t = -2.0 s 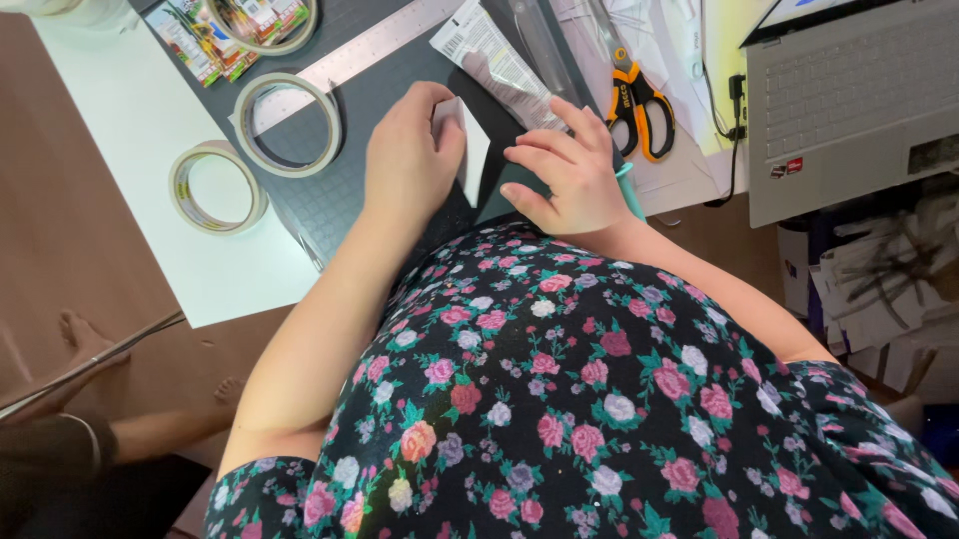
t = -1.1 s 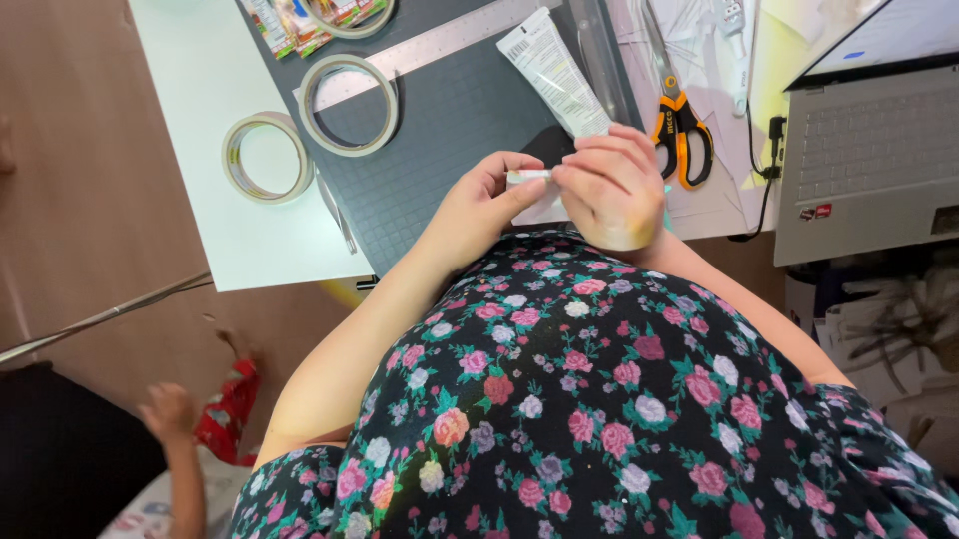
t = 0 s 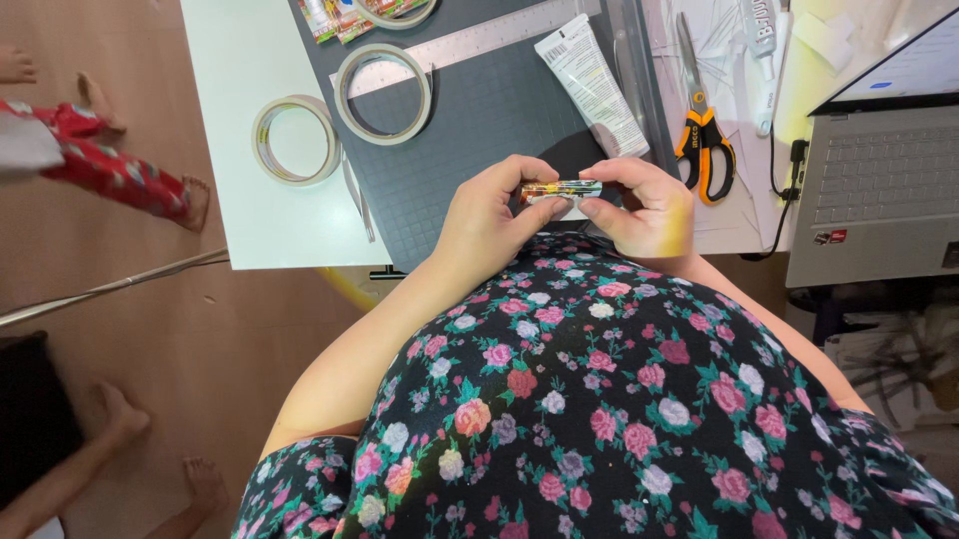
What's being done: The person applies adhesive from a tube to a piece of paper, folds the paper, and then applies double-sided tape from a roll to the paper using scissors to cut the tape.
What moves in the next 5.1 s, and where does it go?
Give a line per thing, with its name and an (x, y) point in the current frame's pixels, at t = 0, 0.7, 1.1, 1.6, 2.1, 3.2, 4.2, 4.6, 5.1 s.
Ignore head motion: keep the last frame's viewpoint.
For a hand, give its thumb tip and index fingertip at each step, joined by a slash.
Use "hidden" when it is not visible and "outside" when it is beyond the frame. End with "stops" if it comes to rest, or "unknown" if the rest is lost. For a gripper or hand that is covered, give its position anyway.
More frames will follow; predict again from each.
small folded paper, white with a colourful printed side: (562, 190) (561, 197) (560, 200) (559, 204) (556, 206) (558, 212) (504, 148) (493, 138) (494, 140)
left hand: (563, 203)/(552, 176) (560, 206)/(548, 190) (556, 209)/(547, 193) (559, 210)/(551, 192) (561, 212)/(558, 198) (553, 206)/(554, 196) (507, 133)/(497, 113) (507, 185)/(504, 152) (504, 186)/(504, 154)
right hand: (577, 205)/(591, 173) (583, 200)/(589, 184) (585, 198)/(590, 188) (583, 195)/(587, 193) (571, 203)/(576, 195) (575, 207)/(579, 199) (534, 151)/(525, 143) (525, 150)/(518, 141) (523, 153)/(512, 131)

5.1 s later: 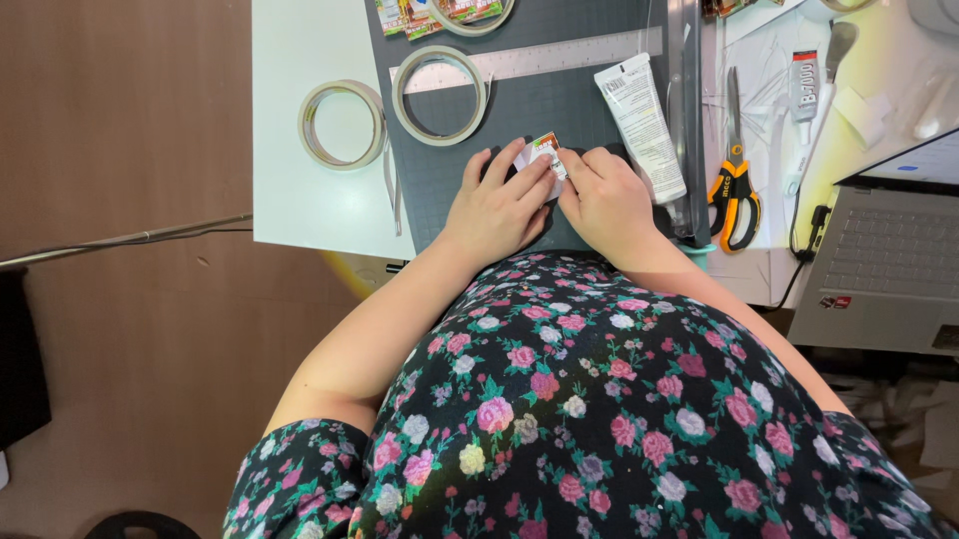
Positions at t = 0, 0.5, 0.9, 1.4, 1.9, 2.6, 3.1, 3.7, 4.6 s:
small folded paper, white with a colourful printed side: (542, 160) (539, 160) (539, 161) (544, 166) (546, 169) (540, 166) (541, 164) (540, 176) (549, 181)
right hand: (568, 177)/(561, 155) (563, 181)/(550, 133) (564, 179)/(552, 131) (586, 196)/(567, 158) (600, 206)/(582, 188) (569, 196)/(553, 135) (583, 224)/(571, 178) (563, 223)/(571, 193) (557, 209)/(571, 191)

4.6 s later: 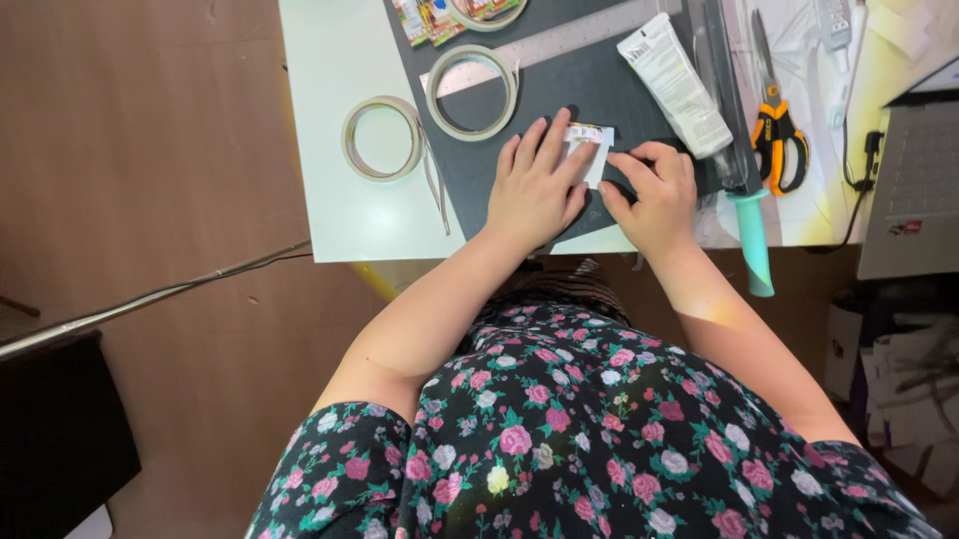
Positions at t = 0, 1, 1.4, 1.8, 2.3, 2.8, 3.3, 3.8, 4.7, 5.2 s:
small folded paper, white with a colourful printed side: (589, 153) (593, 159) (592, 159) (593, 150) (582, 149) (574, 164) (543, 155) (522, 176) (547, 182) (546, 173)
narrow white double-sided tape roll with green lettering: (470, 93) (470, 93) (470, 93) (470, 93) (470, 93) (470, 93) (470, 93) (470, 87) (582, 111) (598, 85)
left hand: (581, 183)/(591, 144) (587, 198)/(580, 138) (587, 197)/(579, 136) (584, 189)/(577, 142) (591, 192)/(572, 145) (561, 202)/(556, 180) (544, 214)/(536, 210) (562, 228)/(549, 199) (545, 181)/(540, 175) (534, 179)/(528, 182)
right hand: (601, 179)/(613, 158) (650, 178)/(628, 176) (664, 221)/(663, 213) (636, 252)/(647, 241) (596, 162)/(628, 113) (617, 172)/(614, 149) (585, 155)/(573, 146) (522, 103)/(501, 110) (569, 154)/(580, 136) (557, 140)/(571, 120)

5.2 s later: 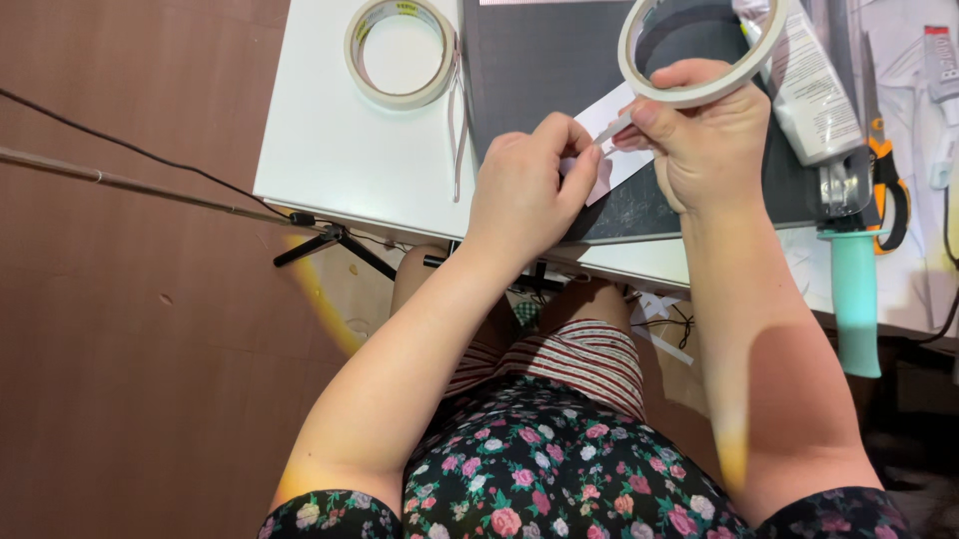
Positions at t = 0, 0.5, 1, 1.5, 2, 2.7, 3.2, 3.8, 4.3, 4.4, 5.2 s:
small folded paper, white with a colourful printed side: (611, 147) (605, 158) (601, 169) (598, 167) (598, 169) (607, 175) (612, 175) (607, 178) (620, 200) (617, 200) (628, 186)
narrow white double-sided tape roll with green lettering: (701, 40) (750, 52) (711, 75) (703, 77) (704, 75) (708, 72) (707, 63) (696, 61) (686, 56) (684, 60) (720, 62)
left hand: (593, 152)/(582, 158) (620, 252)/(607, 194) (606, 218)/(596, 211) (602, 210)/(592, 217) (600, 208)/(590, 215) (608, 239)/(588, 199) (606, 239)/(588, 200) (609, 239)/(591, 202) (631, 251)/(635, 142) (619, 255)/(624, 152) (623, 208)/(584, 136)
right hand: (632, 107)/(656, 81) (653, 99)/(685, 76) (634, 142)/(655, 128) (630, 148)/(652, 129) (630, 144)/(651, 127) (630, 138)/(648, 121) (637, 132)/(651, 121) (631, 133)/(641, 116) (633, 130)/(632, 112) (631, 132)/(629, 115) (650, 131)/(663, 114)

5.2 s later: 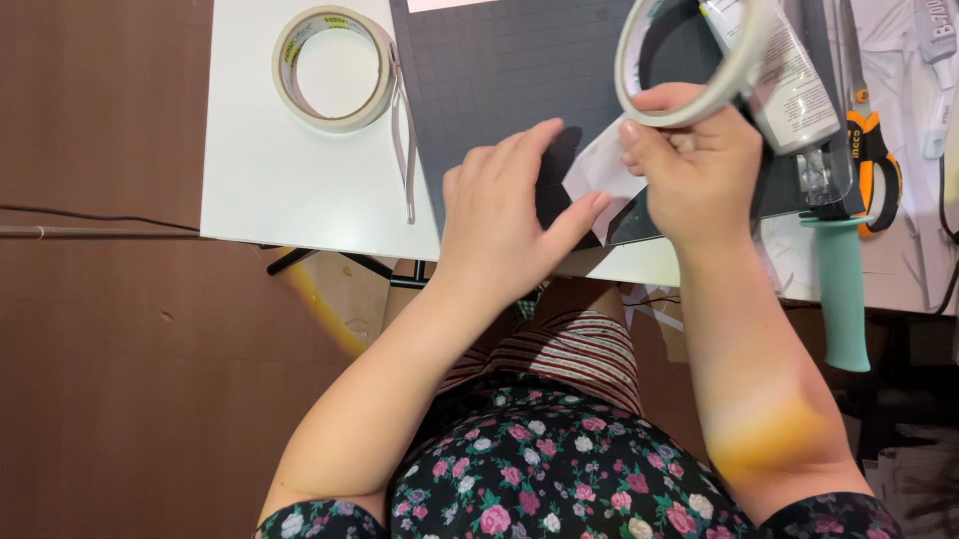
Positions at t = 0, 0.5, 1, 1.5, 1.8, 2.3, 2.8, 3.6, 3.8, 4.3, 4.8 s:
narrow white double-sided tape roll with green lettering: (692, 49) (745, 62) (733, 70) (719, 69) (715, 69) (702, 84) (696, 92) (696, 111) (691, 110) (675, 134) (675, 134)
left hand: (599, 199)/(559, 127) (598, 163)/(604, 157) (596, 165)/(602, 168) (597, 159)/(602, 170) (593, 164)/(600, 164) (593, 162)/(597, 174) (596, 164)/(598, 172) (587, 160)/(589, 169) (589, 160)/(592, 175) (612, 173)/(607, 174) (606, 175)/(623, 167)
right hand: (626, 123)/(639, 104) (643, 128)/(668, 119) (632, 132)/(655, 120) (628, 131)/(647, 117) (627, 130)/(646, 114) (621, 136)/(640, 120) (620, 138)/(638, 120) (623, 130)/(640, 110) (624, 132)/(636, 111) (689, 204)/(697, 213) (651, 144)/(632, 156)

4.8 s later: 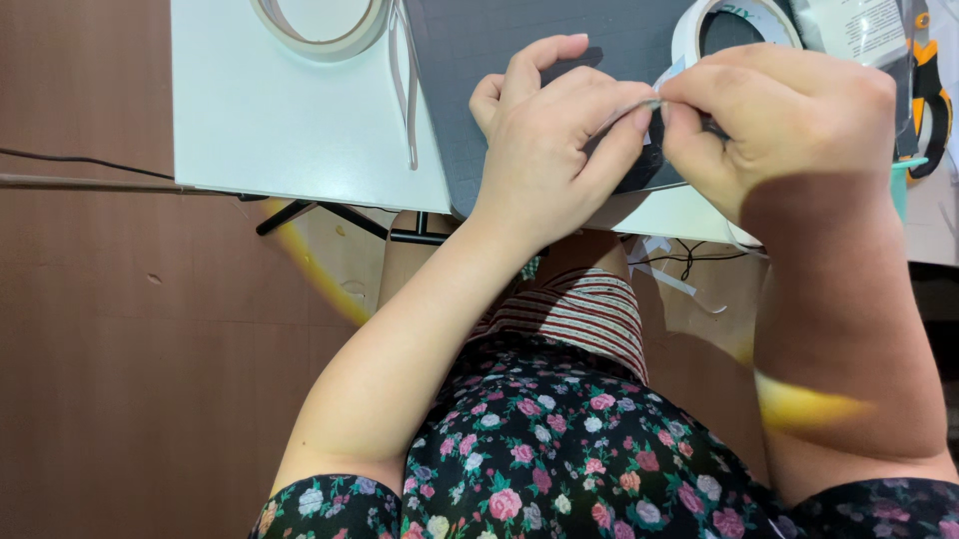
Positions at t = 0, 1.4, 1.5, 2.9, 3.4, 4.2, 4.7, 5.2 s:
small folded paper, white with a colourful printed side: (629, 120) (628, 119) (627, 119) (588, 110) (593, 109) (627, 105) (632, 97) (633, 97)
narrow white double-sided tape roll with green lettering: (731, 33) (731, 33) (731, 33) (695, 47) (669, 31) (627, 5) (635, 5) (641, 11)
orange and black scissors: (928, 63) (928, 63) (928, 63) (928, 63) (928, 63) (928, 63) outside (845, 218)
left hand: (637, 114)/(654, 106) (641, 110)/(653, 103) (643, 112)/(648, 100) (582, 135)/(620, 99) (586, 138)/(631, 92) (591, 118)/(612, 73) (579, 102)/(620, 34) (576, 110)/(619, 40)
right hand: (689, 78)/(666, 92) (696, 120)/(687, 130) (714, 130)/(697, 143) (692, 64)/(701, 50) (672, 27)/(669, 62) (932, 105)/(952, 80) (909, 125)/(941, 88) (843, 247)/(865, 177)

